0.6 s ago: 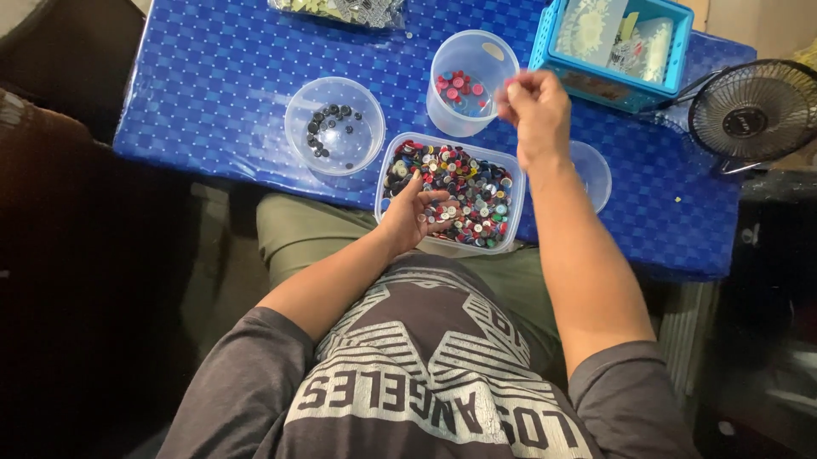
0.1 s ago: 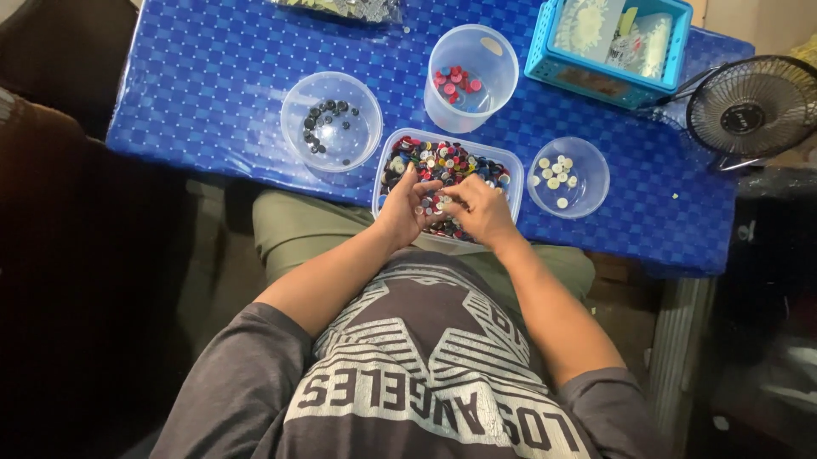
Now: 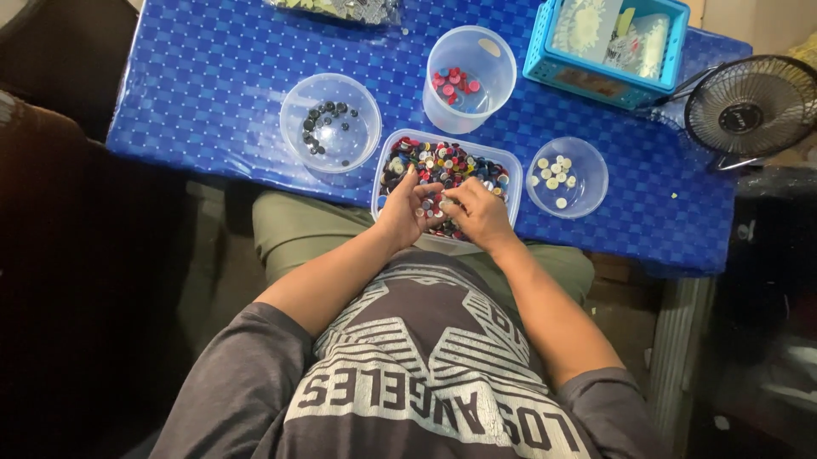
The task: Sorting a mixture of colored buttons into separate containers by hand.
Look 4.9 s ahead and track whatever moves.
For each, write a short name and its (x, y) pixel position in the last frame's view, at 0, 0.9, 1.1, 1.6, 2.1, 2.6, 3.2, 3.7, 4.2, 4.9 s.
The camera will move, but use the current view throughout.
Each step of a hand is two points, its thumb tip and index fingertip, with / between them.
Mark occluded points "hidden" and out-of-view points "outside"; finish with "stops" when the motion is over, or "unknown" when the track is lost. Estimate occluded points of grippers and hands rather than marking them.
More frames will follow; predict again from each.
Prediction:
white button: (444, 204) (490, 192) (546, 177) hidden hidden hidden hidden hidden hidden hidden
white button: hidden (439, 200) (440, 201) (441, 202) (459, 192) (550, 183) hidden hidden hidden hidden
right hand: (441, 205)/(445, 195) (489, 196)/(493, 190) (557, 174)/(558, 171) (436, 208)/(442, 197) (457, 191)/(454, 193) (561, 180)/(562, 170) (444, 199)/(448, 199) (444, 199)/(448, 199) (464, 191)/(460, 188) (462, 194)/(462, 197)

